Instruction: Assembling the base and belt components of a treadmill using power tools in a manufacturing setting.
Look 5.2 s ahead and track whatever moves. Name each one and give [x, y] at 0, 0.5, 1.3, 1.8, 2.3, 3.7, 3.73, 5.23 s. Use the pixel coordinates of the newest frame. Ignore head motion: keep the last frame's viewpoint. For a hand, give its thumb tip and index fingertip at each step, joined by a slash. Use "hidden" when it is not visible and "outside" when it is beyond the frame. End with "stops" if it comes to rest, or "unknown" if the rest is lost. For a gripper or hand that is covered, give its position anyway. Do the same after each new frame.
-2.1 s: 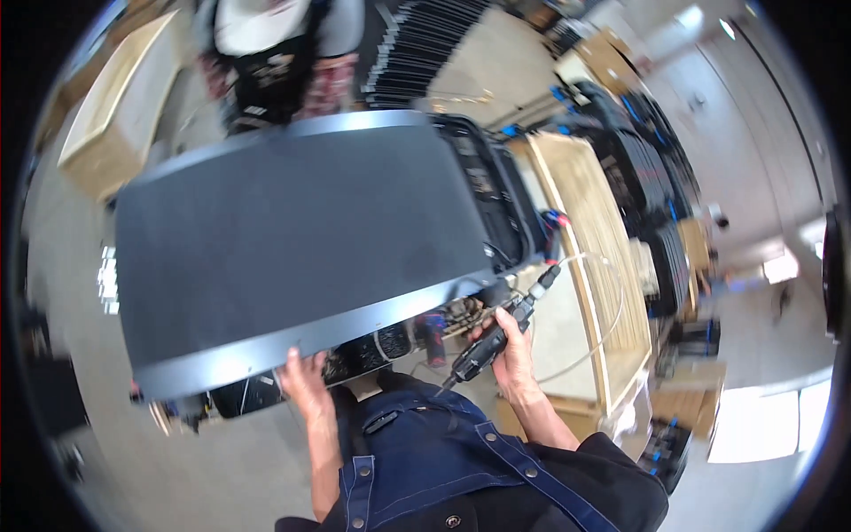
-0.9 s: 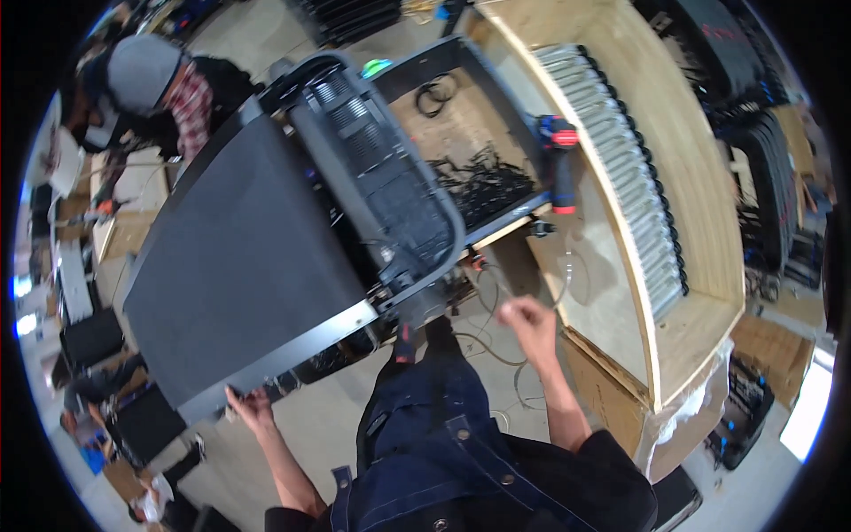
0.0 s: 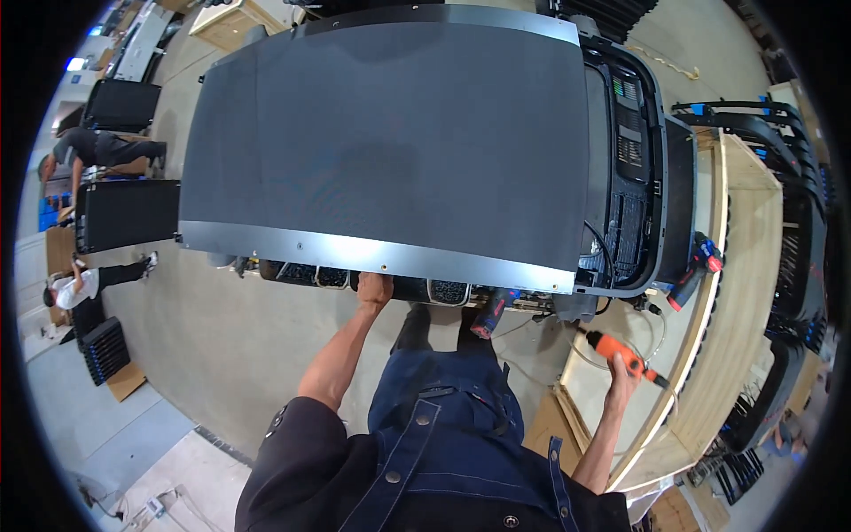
orange pneumatic screwdriver: [618, 354] [595, 409] [554, 445] [534, 431] [571, 369] [615, 339] [618, 336] [623, 345]
handful of small screws: hidden hidden [390, 265] [386, 278] [432, 338] [548, 304] [549, 305] [468, 332]
left hand: [387, 272]/[382, 266] [403, 268]/[397, 266] [398, 260]/[403, 266] [382, 266]/[393, 269] [430, 332]/[440, 335] [551, 279]/[559, 296] [553, 281]/[559, 300] [463, 329]/[476, 324]
right hand: [620, 355]/[623, 350] [617, 404]/[610, 394] [535, 444]/[578, 419] [496, 436]/[538, 405] [553, 381]/[580, 343] [573, 329]/[616, 309] [576, 324]/[617, 304] [603, 376]/[637, 322]

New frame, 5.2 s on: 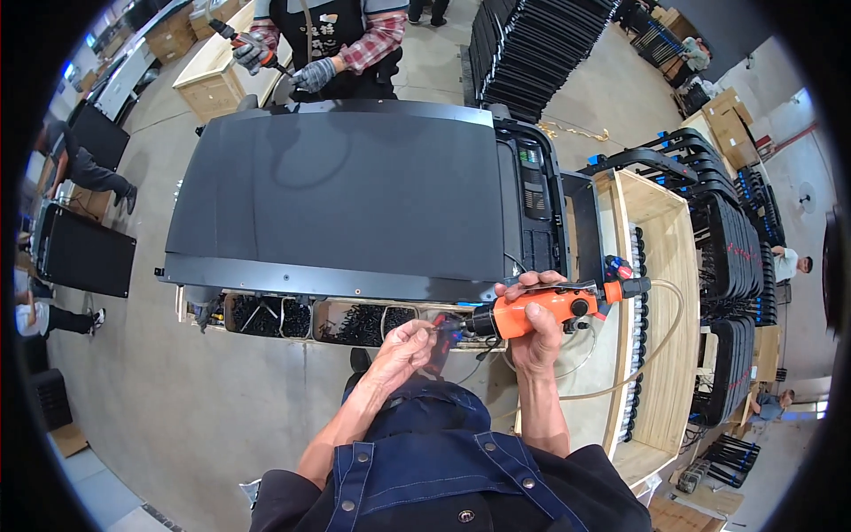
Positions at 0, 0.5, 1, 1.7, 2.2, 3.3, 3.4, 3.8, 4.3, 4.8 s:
orange pneumatic screwdriver: [545, 309] [486, 322] [360, 292] [349, 273] [369, 282] [210, 272] [211, 274] [212, 270] [202, 263] [222, 261]
handful of small screws: [427, 334] [385, 329] [371, 313] [326, 330] [304, 320] [267, 329] [270, 334] [245, 330] [235, 324] [215, 317]
left hand: [422, 331]/[431, 328] [387, 324]/[393, 323] [367, 298]/[378, 310] [322, 324]/[341, 326] [297, 314]/[309, 312] [265, 314]/[272, 319] [267, 326]/[279, 326] [242, 324]/[258, 326] [228, 319]/[244, 314] [208, 311]/[216, 313]
right hand: [531, 310]/[543, 275] [461, 316]/[487, 285] [332, 289]/[336, 263] [321, 281]/[332, 247] [348, 280]/[371, 246] [202, 279]/[198, 255] [204, 281]/[198, 257] [206, 279]/[198, 260] [193, 274]/[197, 241] [210, 264]/[224, 235]

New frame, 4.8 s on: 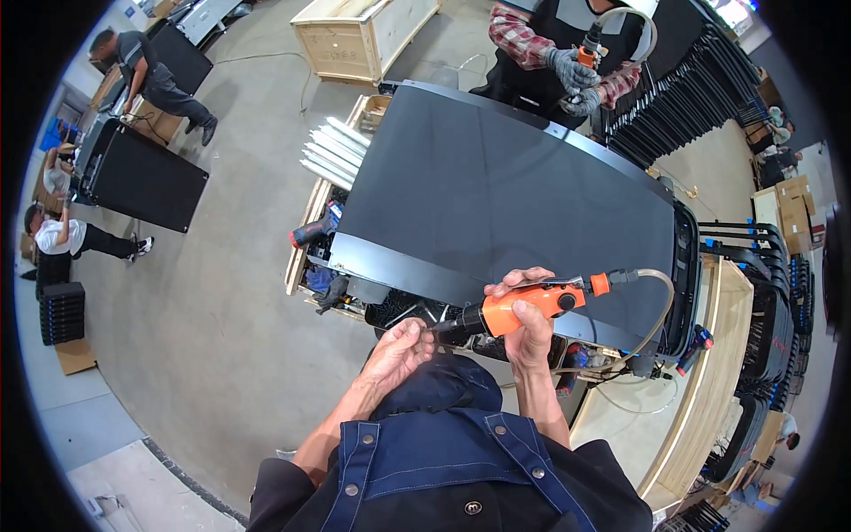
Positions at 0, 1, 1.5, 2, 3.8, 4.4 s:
orange pneumatic screwdriver: [533, 306] [326, 248] [309, 238] [310, 237] [622, 365] [622, 365]
handful of small screws: [423, 334] [355, 280] hidden hidden hidden hidden
left hand: [414, 325]/[423, 328] [349, 267]/[355, 279] [357, 296]/[367, 313] [354, 305]/[361, 323] [519, 381]/[507, 381] [651, 431]/[643, 429]
right hand: [516, 306]/[528, 273] [304, 259]/[305, 227] [292, 258]/[290, 230] [295, 262]/[289, 228] [617, 396]/[616, 390] [632, 477]/[630, 477]

